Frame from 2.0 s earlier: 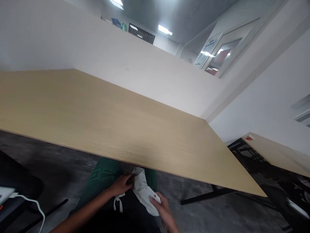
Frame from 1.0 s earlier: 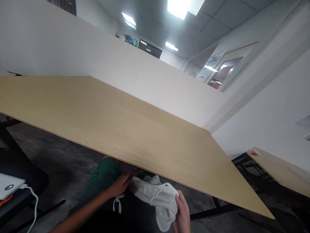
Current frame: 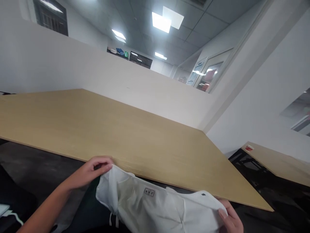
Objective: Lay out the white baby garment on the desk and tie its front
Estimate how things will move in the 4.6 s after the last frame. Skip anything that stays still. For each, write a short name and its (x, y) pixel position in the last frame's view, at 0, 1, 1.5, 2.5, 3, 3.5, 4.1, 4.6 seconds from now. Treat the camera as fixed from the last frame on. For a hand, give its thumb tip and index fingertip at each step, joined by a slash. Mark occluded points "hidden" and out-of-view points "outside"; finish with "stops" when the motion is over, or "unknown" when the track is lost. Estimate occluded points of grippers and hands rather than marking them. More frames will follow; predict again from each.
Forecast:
white patterned baby garment: (156, 208) (144, 145) (144, 143) (145, 147) (145, 146) stops
left hand: (113, 163)/(111, 171) (131, 127)/(129, 126) (133, 127)/(128, 129) (136, 138)/(131, 138) (138, 137)/(139, 139) (130, 127)/(129, 127) (132, 133)/(132, 131) (132, 131)/(131, 128)

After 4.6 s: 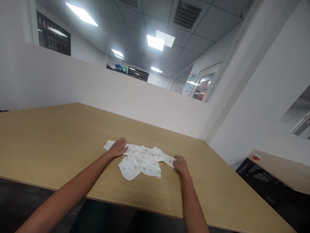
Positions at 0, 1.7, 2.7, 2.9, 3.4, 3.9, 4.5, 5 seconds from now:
left hand: (128, 147)/(127, 143) (131, 149)/(131, 145) (134, 149)/(136, 146) (138, 154)/(138, 149) (136, 167)/(133, 165) (128, 142)/(126, 142) (129, 146)/(129, 144) (129, 146)/(129, 144)
right hand: (174, 160)/(173, 156) (163, 157)/(162, 154) (144, 170)/(145, 166) (145, 167)/(143, 167) (148, 167)/(144, 169) (139, 172)/(139, 176) (144, 165)/(145, 165) (131, 180)/(129, 175)

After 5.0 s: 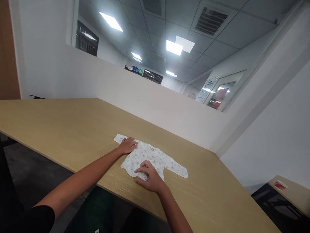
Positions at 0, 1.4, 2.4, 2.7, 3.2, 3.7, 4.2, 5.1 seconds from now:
white patterned baby garment: (148, 159) (145, 161) (148, 164) (149, 164) stops
left hand: (137, 145)/(138, 143) (137, 146)/(137, 142) (138, 146)/(138, 142) (137, 145)/(136, 141) (133, 142)/(133, 139) (149, 163)/(151, 154) (148, 162)/(150, 155) (150, 164)/(152, 156)
right hand: (137, 178)/(136, 172) (146, 152)/(147, 153) (166, 159)/(169, 156) (176, 161)/(181, 159) (179, 163)/(185, 163) (154, 163)/(158, 155) (158, 160)/(155, 158) (153, 163)/(157, 156)

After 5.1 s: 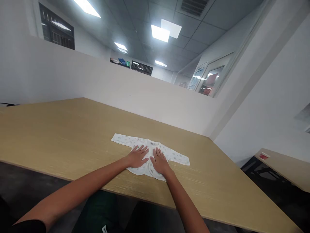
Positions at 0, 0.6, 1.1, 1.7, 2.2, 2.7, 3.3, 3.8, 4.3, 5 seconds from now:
left hand: (148, 158)/(150, 150) (133, 141)/(131, 136) (151, 146)/(148, 146) (150, 147)/(147, 146) (148, 143)/(146, 143) (151, 147)/(148, 146) stops
right hand: (151, 156)/(154, 149) (179, 152)/(180, 149) (155, 145)/(153, 147) (153, 149)/(153, 150) (153, 151)/(153, 151) (154, 151)/(153, 152) (153, 148)/(153, 148) (154, 144)/(154, 146) (151, 149)/(151, 149) (153, 150)/(150, 149)

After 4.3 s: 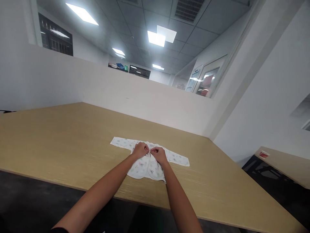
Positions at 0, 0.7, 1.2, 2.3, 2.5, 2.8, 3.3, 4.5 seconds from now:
left hand: (151, 150)/(148, 150) (150, 150)/(148, 150) (150, 151)/(148, 150) (151, 150)/(150, 150) (151, 151)/(150, 151) (151, 151)/(150, 151) (150, 150)/(148, 149) (152, 157)/(151, 157)
right hand: (151, 151)/(150, 151) (153, 153)/(150, 152) (153, 153)/(151, 154) (154, 151)/(154, 152) (153, 152)/(153, 153) (153, 151)/(153, 153) (155, 148)/(155, 150) (155, 156)/(154, 157)

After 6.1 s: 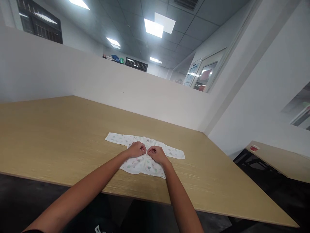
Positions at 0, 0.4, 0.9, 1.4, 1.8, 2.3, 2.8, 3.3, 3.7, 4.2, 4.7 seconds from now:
left hand: (146, 152)/(144, 152) (147, 151)/(146, 152) (146, 151)/(144, 151) (147, 152)/(144, 151) (148, 151)/(145, 151) (146, 152)/(144, 151) (146, 151)/(144, 150) (145, 149)/(144, 147) (143, 158)/(144, 156) stops
right hand: (149, 153)/(148, 153) (148, 153)/(148, 153) (148, 153)/(147, 153) (148, 152)/(147, 153) (148, 152)/(148, 153) (149, 153)/(148, 153) (148, 149)/(149, 152) (149, 149)/(147, 150) (147, 162)/(152, 162) (149, 167)/(152, 168) (148, 157)/(148, 159)

